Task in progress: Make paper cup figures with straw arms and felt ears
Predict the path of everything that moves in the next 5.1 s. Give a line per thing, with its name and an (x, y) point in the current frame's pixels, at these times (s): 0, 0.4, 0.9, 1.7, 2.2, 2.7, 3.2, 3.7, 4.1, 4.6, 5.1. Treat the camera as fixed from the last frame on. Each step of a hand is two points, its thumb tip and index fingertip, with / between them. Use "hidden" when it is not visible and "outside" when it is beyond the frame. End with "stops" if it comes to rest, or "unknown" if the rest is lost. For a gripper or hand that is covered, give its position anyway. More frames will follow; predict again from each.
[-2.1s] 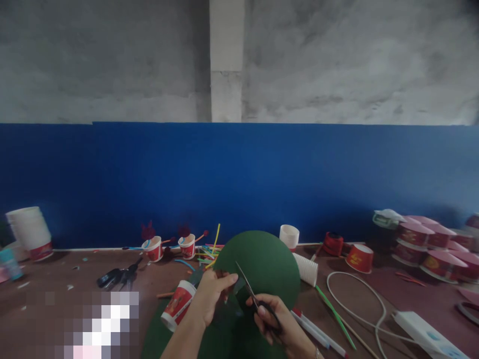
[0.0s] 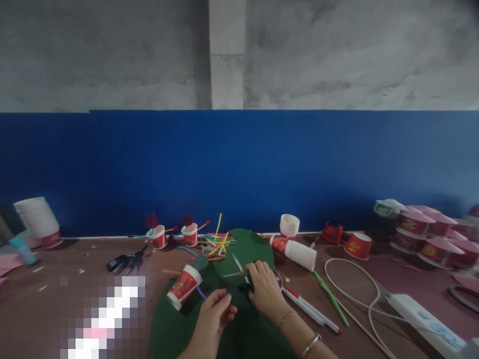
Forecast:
black-handled scissors: (248, 277) (244, 289) (243, 291) (244, 291) (244, 289) (244, 292) stops
small dark green felt piece: (234, 296) (235, 272) (235, 277) (236, 275) (236, 275) (236, 277) stops
left hand: (235, 294)/(228, 294) (234, 272)/(232, 281) (236, 279)/(234, 290) (238, 278)/(234, 289) (238, 278)/(234, 291) (237, 276)/(233, 291) (237, 276)/(230, 288) (236, 274)/(231, 288) (241, 280)/(236, 291) (238, 275)/(237, 285) (239, 282)/(240, 282)
right hand: (255, 291)/(247, 276) (236, 293)/(239, 295) (237, 299)/(234, 297) (236, 296)/(237, 301) (238, 295)/(240, 301) (235, 298)/(239, 303) (236, 301)/(242, 304) stops

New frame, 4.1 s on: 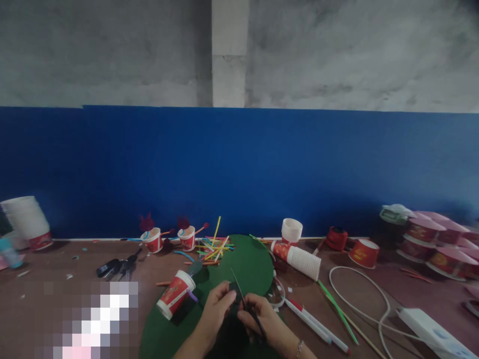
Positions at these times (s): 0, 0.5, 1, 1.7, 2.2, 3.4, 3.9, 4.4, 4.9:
left hand: (239, 291)/(234, 301) (237, 285)/(235, 295) (238, 292)/(238, 291) (236, 291)/(237, 293) (236, 289)/(236, 288) (234, 286)/(228, 294) (234, 287)/(229, 293) (236, 288)/(229, 299) (238, 293)/(230, 305)

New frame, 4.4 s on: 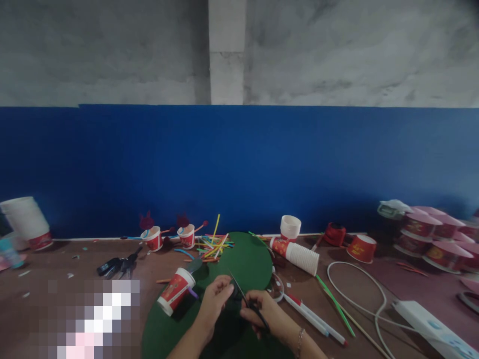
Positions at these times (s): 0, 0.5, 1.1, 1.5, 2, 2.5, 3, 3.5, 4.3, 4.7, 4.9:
black-handled scissors: (247, 303) (246, 302) (248, 301) (247, 302) (249, 303) (249, 304) (248, 304) (249, 304) (250, 291) (238, 309) (235, 306)
small dark green felt piece: (234, 289) (235, 289) (234, 286) (236, 291) (235, 289) (235, 289) (235, 289) (236, 290) (242, 307) (232, 319) (229, 314)
left hand: (235, 284)/(229, 295) (237, 289)/(230, 301) (235, 284)/(228, 295) (237, 289)/(228, 297) (236, 287)/(229, 297) (235, 287)/(229, 297) (235, 286)/(229, 297) (236, 287)/(229, 297) (246, 303)/(238, 313) (234, 328)/(233, 333) (230, 321)/(233, 326)
right hand: (239, 313)/(242, 312) (237, 314)/(241, 312) (237, 312)/(244, 312) (238, 314)/(243, 312) (239, 315)/(244, 314) (240, 318)/(247, 316) (239, 316)/(244, 315) (241, 318)/(247, 317) (242, 306)/(244, 296) (243, 324)/(236, 316) (243, 325)/(233, 316)

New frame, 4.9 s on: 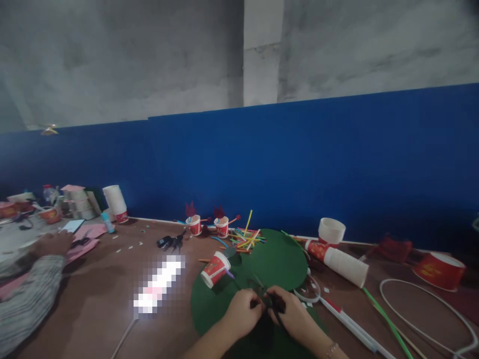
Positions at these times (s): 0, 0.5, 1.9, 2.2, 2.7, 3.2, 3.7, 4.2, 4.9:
black-handled scissors: (268, 295) (276, 298) (277, 294) (277, 293) (285, 285) (276, 290) (271, 293) stops
small dark green felt piece: (262, 301) (267, 301) hidden hidden (274, 288) (264, 290) (262, 285) stops
left hand: (263, 307)/(265, 313) (262, 304)/(266, 308) (187, 296)/(190, 278) (232, 316)/(243, 298) (279, 296)/(271, 297) (260, 281)/(256, 287) (260, 283)/(259, 293) (261, 282)/(259, 293) (259, 283)/(255, 290)
right hand: (275, 313)/(266, 303) (275, 309)/(268, 297) (275, 304)/(270, 295) (276, 305)/(270, 294) (275, 291)/(276, 282) (269, 296)/(267, 297) (264, 301)/(262, 303) (263, 301)/(265, 305) (261, 302)/(267, 309)

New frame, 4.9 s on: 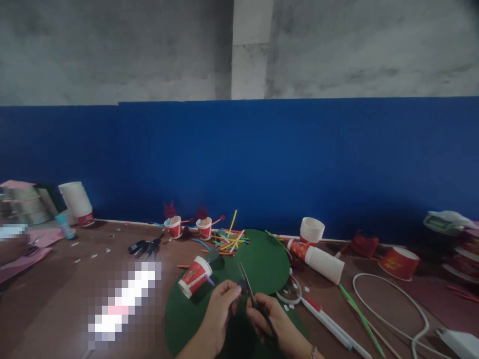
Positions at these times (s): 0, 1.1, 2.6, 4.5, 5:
black-handled scissors: (254, 301) (271, 285) (272, 321) (272, 321) (267, 297)
smaller green felt circle: (258, 260) (258, 251) (256, 260) (337, 328) (358, 358)
small dark green felt piece: (244, 288) (251, 329) hidden hidden hidden
large green felt circle: (236, 329) (236, 329) (236, 329) (232, 317) (238, 320)
left hand: (241, 289)/(237, 296) (249, 330)/(246, 324) (242, 326)/(238, 320) (254, 318)/(256, 319) (228, 276)/(233, 274)
right hand: (243, 311)/(249, 316) (263, 296)/(263, 276) (279, 271)/(287, 286) (352, 283)/(340, 271) (355, 301)/(344, 292)

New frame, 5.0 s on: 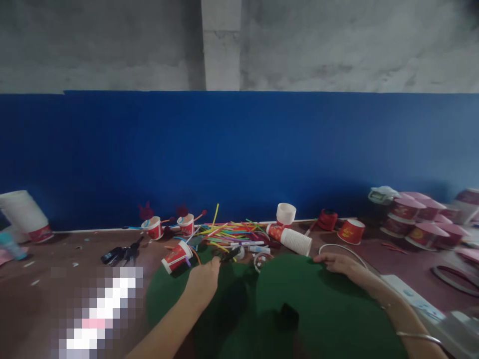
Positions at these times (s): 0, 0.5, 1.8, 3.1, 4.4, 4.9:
black-handled scissors: (246, 276) (242, 261) (271, 296) stops
red paper cup with straw arms and green ear: (177, 257) (177, 257) (177, 257) (177, 257) (204, 276) (203, 274)
left hand: (213, 266)/(218, 264) (215, 276)/(221, 269) (237, 302)/(243, 294) (206, 335)/(202, 302) (205, 276)/(204, 260) (206, 271)/(203, 256)
right hand: (320, 267)/(311, 262) (250, 279)/(240, 270) (255, 264)/(261, 273) (271, 293)/(261, 286) (253, 253)/(247, 246) (265, 270)/(264, 272)

